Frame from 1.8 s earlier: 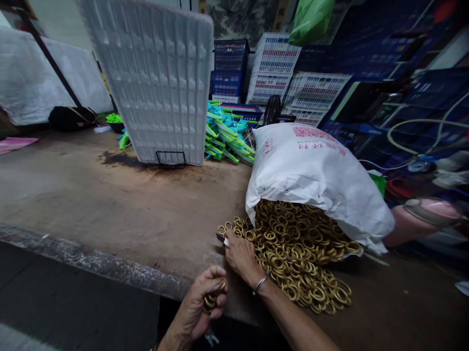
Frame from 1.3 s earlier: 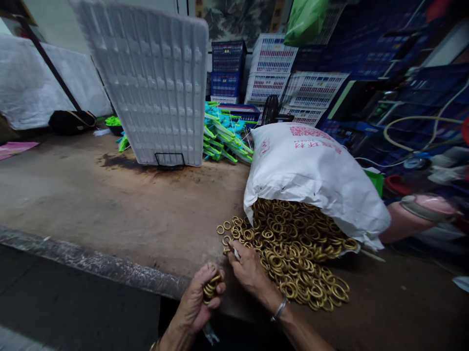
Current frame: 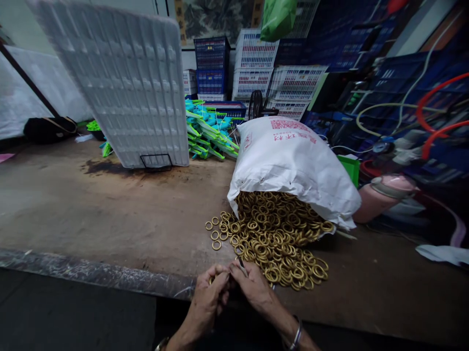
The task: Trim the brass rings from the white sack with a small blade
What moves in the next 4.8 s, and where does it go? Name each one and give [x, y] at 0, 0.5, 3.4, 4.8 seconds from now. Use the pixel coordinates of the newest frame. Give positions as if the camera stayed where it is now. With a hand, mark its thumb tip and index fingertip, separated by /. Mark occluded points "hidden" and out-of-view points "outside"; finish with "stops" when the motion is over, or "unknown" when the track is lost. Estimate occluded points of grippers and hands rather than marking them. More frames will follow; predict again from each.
small blade with white handle: [242, 266] [242, 273] [249, 263] [255, 277]
left hand: [230, 269]/[227, 280] [224, 268]/[223, 279] [248, 329]/[246, 343] [239, 278]/[238, 290]
right hand: [229, 266]/[230, 280] [234, 270]/[229, 278] [236, 267]/[235, 270] [243, 272]/[242, 285]

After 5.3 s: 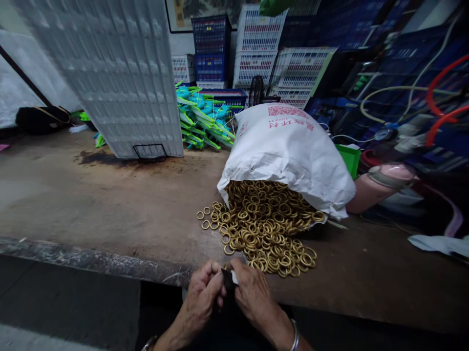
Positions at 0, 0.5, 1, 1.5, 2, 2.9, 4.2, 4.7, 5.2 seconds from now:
small blade with white handle: [234, 276] [283, 264] [260, 273] [263, 268] [259, 263] [251, 260] [260, 267] [252, 268] [259, 267]
brass ring: [226, 268] [227, 295] [221, 277] hidden hidden hidden hidden hidden hidden
brass ring: hidden hidden [249, 263] [247, 265] [240, 262] [233, 266] [227, 270] [216, 265] hidden
left hand: [225, 270]/[221, 282] [226, 296]/[224, 306] [221, 266]/[225, 272] [236, 257]/[235, 256] [240, 260]/[238, 271] [230, 265]/[230, 274] [225, 266]/[227, 283] [217, 259]/[221, 255] [232, 262]/[231, 260]
right hand: [243, 286]/[229, 277] [282, 267]/[270, 262] [268, 278]/[256, 257] [266, 271]/[254, 259] [244, 257]/[244, 277] [237, 259]/[236, 267] [259, 268]/[250, 265] [256, 272]/[249, 258] [251, 263]/[247, 262]

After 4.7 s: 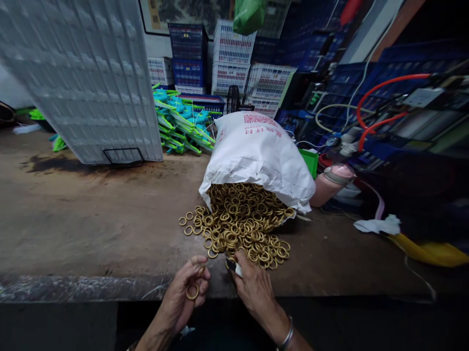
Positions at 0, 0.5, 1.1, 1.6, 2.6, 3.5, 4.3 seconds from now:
small blade with white handle: [236, 268] [242, 265] [232, 264] [221, 273] [211, 255] [232, 251] [230, 253]
brass ring: [230, 263] [229, 264] [219, 266] [213, 266] hidden hidden hidden
left hand: [201, 264]/[205, 260] [216, 264]/[215, 263] [220, 266]/[218, 278] [215, 266]/[214, 275] [191, 266]/[195, 266] [212, 254]/[211, 260] [212, 261]/[215, 268]
right hand: [239, 271]/[233, 258] [234, 263]/[231, 262] [220, 259]/[223, 268] [228, 280]/[215, 274] [221, 259]/[214, 252] [218, 251]/[220, 257] [217, 251]/[217, 262]

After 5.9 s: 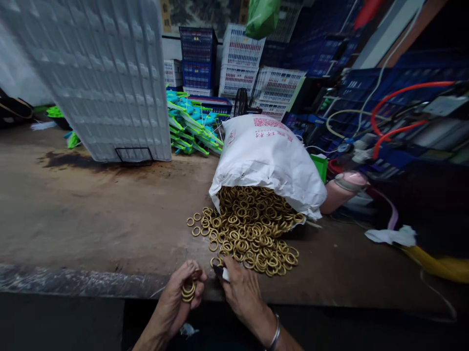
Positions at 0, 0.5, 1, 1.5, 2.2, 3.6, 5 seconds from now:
small blade with white handle: [223, 273] [236, 263] [234, 263] [234, 265] [232, 273] [215, 268] [228, 261]
handful of brass rings: [188, 291] [198, 292] hidden hidden hidden [181, 291] hidden
brass ring: [220, 272] [223, 271] [220, 276] [217, 272] [216, 271] [190, 271] hidden
left hand: [195, 264]/[200, 269] [208, 265]/[207, 267] [216, 274]/[221, 276] [215, 272]/[217, 277] [212, 267]/[211, 278] [189, 266]/[194, 262] [214, 268]/[212, 280]
right hand: [228, 278]/[220, 269] [223, 264]/[222, 265] [218, 269]/[220, 268] [221, 262]/[220, 276] [223, 269]/[220, 275] [225, 274]/[215, 264] [216, 262]/[220, 272]

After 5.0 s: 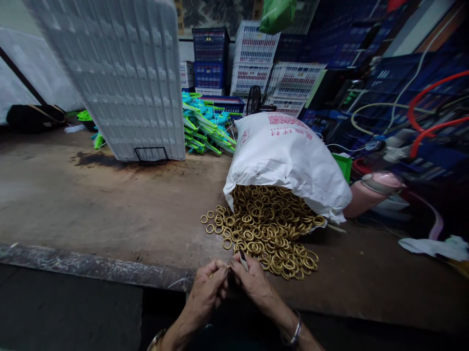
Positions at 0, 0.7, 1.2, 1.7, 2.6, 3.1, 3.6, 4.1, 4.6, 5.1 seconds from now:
small blade with white handle: [243, 260] [244, 269] [234, 275] [225, 248] [238, 250] [240, 253] [241, 259] [229, 268] [211, 238] [207, 228]
handful of brass rings: hidden hidden hidden [201, 285] [205, 273] hidden hidden hidden [197, 289] [192, 278]
brass ring: [229, 267] [227, 266] [227, 267] [208, 265] hidden hidden hidden hidden hidden hidden
brass ring: hidden hidden hidden hidden [226, 257] [225, 263] [225, 261] [221, 262] [202, 267] hidden
left hand: [229, 266]/[227, 277] [224, 263]/[223, 276] [226, 270]/[222, 285] [207, 259]/[213, 272] [220, 261]/[221, 263] [227, 264]/[227, 273] [223, 260]/[225, 271] [221, 261]/[217, 274] [204, 260]/[211, 274] [196, 256]/[200, 264]
right hand: [231, 260]/[235, 270] [233, 263]/[231, 271] [239, 281]/[228, 277] [234, 254]/[228, 245] [231, 250]/[229, 252] [227, 254]/[230, 263] [230, 255]/[230, 265] [238, 277]/[226, 269] [221, 243]/[213, 230] [211, 233]/[209, 224]

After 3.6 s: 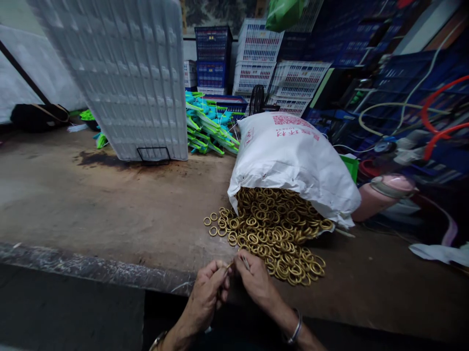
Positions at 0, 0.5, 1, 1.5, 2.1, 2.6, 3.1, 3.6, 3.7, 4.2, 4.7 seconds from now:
small blade with white handle: [245, 263] [233, 273] [215, 241] [210, 230] [236, 249] [240, 257] [234, 270] [230, 271] [231, 271] [221, 240] [220, 235]
handful of brass rings: hidden hidden [201, 296] [196, 283] [208, 277] hidden hidden hidden hidden [206, 293] [201, 283]
brass ring: [229, 265] [226, 266] [206, 272] hidden hidden hidden hidden hidden hidden hidden hidden
brass ring: hidden hidden hidden hidden [223, 264] [225, 265] [224, 262] [223, 264] [223, 264] [213, 272] hidden
left hand: [228, 265]/[229, 276] [226, 266]/[221, 280] [208, 265]/[216, 279] [201, 260]/[204, 269] [221, 269]/[227, 266] [223, 262]/[223, 274] [223, 261]/[220, 274] [223, 264]/[218, 275] [222, 266]/[218, 278] [212, 264]/[220, 277] [206, 259]/[207, 267]
right hand: [235, 259]/[234, 270] [242, 282]/[230, 273] [224, 246]/[216, 233] [214, 235]/[213, 226] [224, 255]/[222, 259] [227, 257]/[229, 268] [236, 272]/[227, 274] [236, 278]/[225, 275] [234, 277]/[225, 274] [232, 246]/[223, 236] [226, 238]/[223, 231]

